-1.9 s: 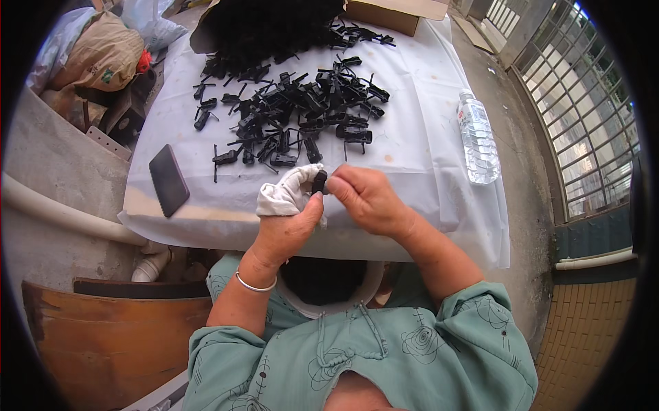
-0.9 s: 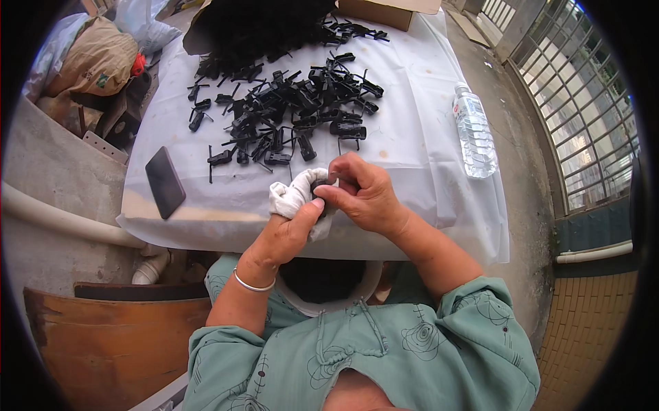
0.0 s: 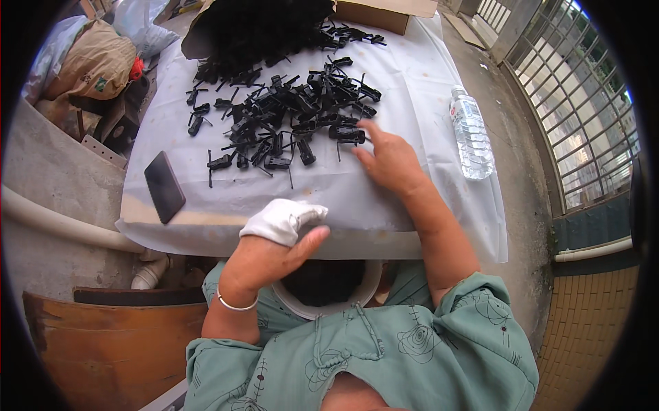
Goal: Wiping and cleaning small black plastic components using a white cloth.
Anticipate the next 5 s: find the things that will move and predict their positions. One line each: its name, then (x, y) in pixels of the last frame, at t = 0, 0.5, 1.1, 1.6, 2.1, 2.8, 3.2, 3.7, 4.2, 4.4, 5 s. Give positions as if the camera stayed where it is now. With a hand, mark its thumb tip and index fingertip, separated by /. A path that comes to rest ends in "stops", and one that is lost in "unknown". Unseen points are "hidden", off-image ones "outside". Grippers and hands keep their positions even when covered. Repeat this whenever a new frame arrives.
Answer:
black plastic component: (348, 136) (317, 182) (315, 186) (295, 182) (314, 192) (308, 197) (324, 251) hidden hidden hidden hidden
black plastic component: (345, 122) (345, 122) (345, 122) (345, 122) (345, 122) (345, 122) (365, 126) (317, 184) (319, 186) (314, 190) (311, 193)
left hand: (320, 232)/(322, 210) (319, 193)/(317, 171) (318, 195)/(314, 171) (305, 190)/(299, 167) (323, 203)/(328, 176) (312, 208)/(315, 190) (320, 233)/(323, 212) (318, 194)/(315, 175) (321, 199)/(321, 178) (317, 199)/(314, 176) (314, 198)/(318, 172)
right hand: (357, 149)/(361, 134) (332, 215)/(326, 193) (322, 187)/(335, 195) (326, 192)/(328, 193) (323, 198)/(333, 195) (316, 200)/(322, 205) (381, 137)/(385, 127) (328, 207)/(335, 203) (327, 187)/(335, 196) (321, 187)/(331, 199) (326, 196)/(327, 185)

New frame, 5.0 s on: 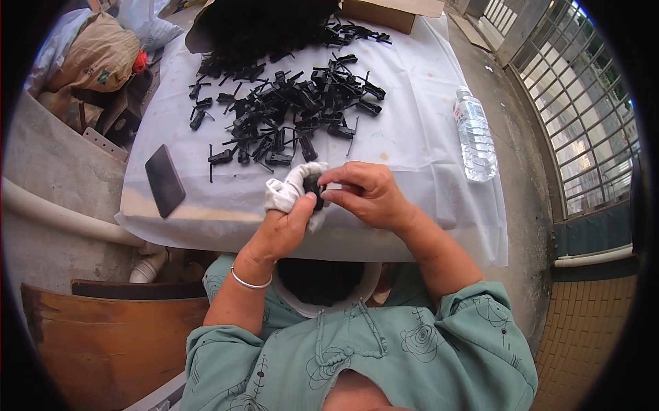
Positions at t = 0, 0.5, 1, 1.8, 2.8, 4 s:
black plastic component: (308, 148) (308, 148) (308, 148) (341, 214) (313, 191) (299, 201)
left hand: (315, 195)/(320, 170) (312, 205)/(316, 185) (299, 217)/(301, 193) (329, 221)/(334, 201) (316, 200)/(311, 174) (304, 213)/(304, 192)
right hand: (328, 194)/(329, 183) (311, 200)/(320, 205) (310, 162)/(323, 147) (342, 215)/(345, 214) (316, 191)/(326, 200) (306, 202)/(315, 210)

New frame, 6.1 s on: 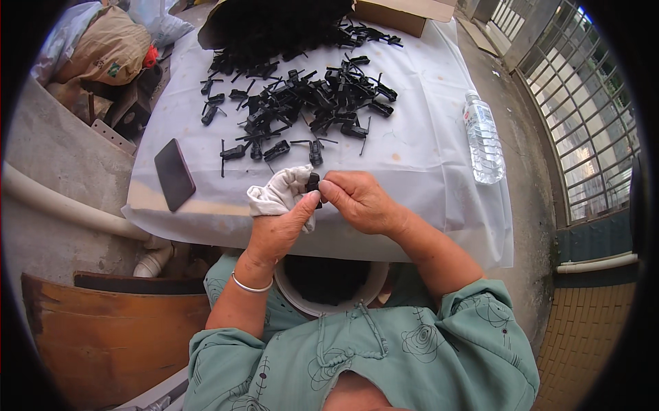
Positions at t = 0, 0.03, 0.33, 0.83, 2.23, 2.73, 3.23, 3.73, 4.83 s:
black plastic component: (315, 153) (315, 153) (315, 153) (315, 153) (315, 153) (339, 200) (325, 179) (336, 194) (295, 179)
left hand: (317, 195)/(311, 172) (317, 195)/(311, 172) (315, 196)/(311, 174) (318, 199)/(309, 178) (303, 208)/(301, 187) (320, 203)/(329, 183) (328, 183)/(328, 167) (332, 192)/(337, 178) (298, 182)/(300, 160)
right hand: (323, 186)/(330, 198) (324, 186)/(329, 198) (323, 189)/(326, 202) (320, 194)/(325, 207) (312, 165)/(336, 156) (341, 209)/(342, 192) (328, 209)/(333, 190) (333, 179)/(344, 174) (336, 193)/(338, 187)

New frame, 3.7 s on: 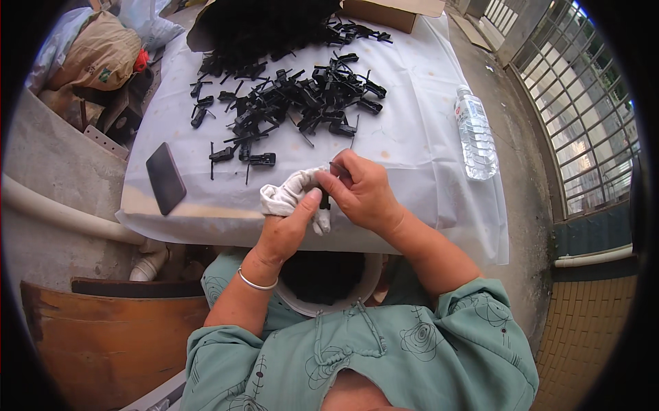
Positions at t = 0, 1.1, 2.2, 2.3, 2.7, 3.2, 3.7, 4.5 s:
black plastic component: (323, 194) (281, 180) (293, 195) (290, 197) (280, 202) (311, 246) hidden hidden
black plastic component: (342, 128) (342, 128) (342, 128) (342, 128) (342, 128) (342, 128) (306, 171) (307, 180)
left hand: (320, 193)/(326, 178) (285, 183)/(288, 161) (298, 202)/(303, 181) (294, 206)/(300, 184) (288, 209)/(290, 188) (316, 200)/(317, 178) (306, 170)/(306, 157) (310, 187)/(308, 166)
right hand: (320, 179)/(332, 174) (324, 193)/(326, 187) (303, 197)/(313, 207) (299, 200)/(308, 211) (290, 201)/(300, 213) (350, 133)/(358, 128) (312, 193)/(319, 188) (310, 178)/(322, 189)

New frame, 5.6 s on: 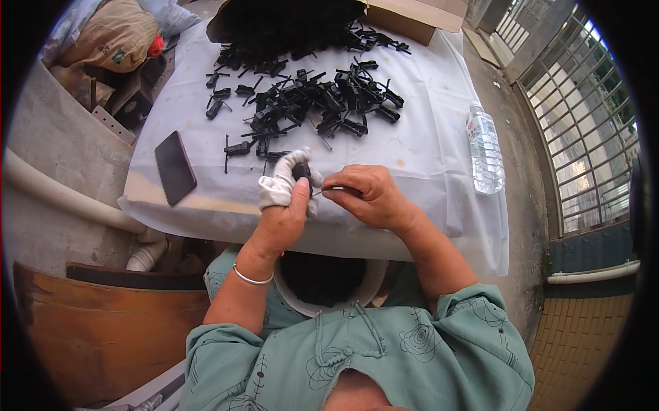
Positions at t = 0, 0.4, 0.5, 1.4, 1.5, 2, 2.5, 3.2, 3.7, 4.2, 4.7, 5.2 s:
black plastic component: (278, 156) (278, 156) (278, 156) (293, 186) (301, 200) (314, 186) (313, 180) (306, 181) (310, 183) hidden hidden hidden
black plastic component: (353, 127) (353, 127) (353, 127) (353, 127) (353, 127) (353, 127) (353, 127) (353, 127) (353, 127) (351, 133) (329, 176) (325, 175)
left hand: (308, 180)/(308, 158) (316, 193)/(320, 172) (316, 193)/(320, 175) (280, 190)/(282, 164) (298, 203)/(301, 180) (316, 189)/(318, 166) (316, 186)/(312, 164) (310, 187)/(316, 161) (315, 192)/(318, 175) (319, 191)/(322, 170) (330, 186)/(328, 159) (327, 187)/(327, 166)
right hand: (327, 195)/(324, 183) (323, 188)/(329, 189) (321, 189)/(330, 193) (309, 188)/(309, 170) (316, 204)/(308, 183) (319, 174)/(329, 178) (317, 177)/(325, 192) (324, 181)/(327, 176) (317, 183)/(326, 193) (356, 138)/(362, 125) (342, 202)/(339, 180) (334, 175)/(341, 186)

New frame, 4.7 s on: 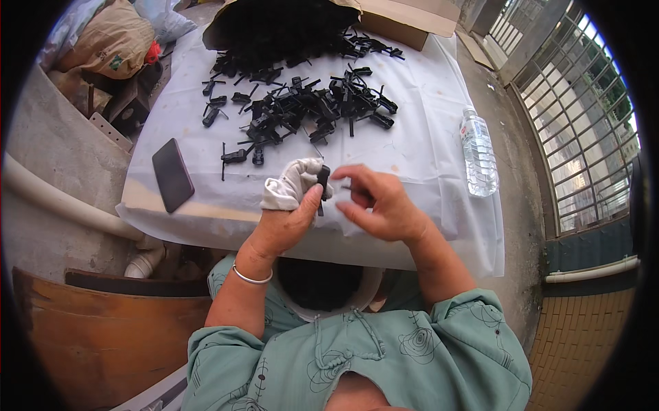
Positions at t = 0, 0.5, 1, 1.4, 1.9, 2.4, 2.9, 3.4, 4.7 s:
black plastic component: (323, 183) (320, 182) (317, 189) (301, 176) (309, 188) (326, 240) hidden hidden hidden
black plastic component: (321, 133) (321, 133) (321, 133) (321, 133) (321, 133) (321, 133) (311, 180) (324, 192) (321, 185)
left hand: (325, 193)/(323, 166) (322, 194)/(321, 173) (321, 197)/(318, 177) (306, 180)/(303, 161) (315, 197)/(322, 176) (318, 229)/(321, 202) (308, 183)/(304, 163) (323, 188)/(328, 173) (325, 195)/(322, 174)
right hand: (337, 208)/(334, 187) (328, 182)/(336, 193) (322, 188)/(330, 201) (333, 194)/(335, 186) (326, 190)/(335, 197) (325, 193)/(334, 197) (330, 201)/(333, 198) (327, 196)/(330, 190) (330, 190)/(339, 200)

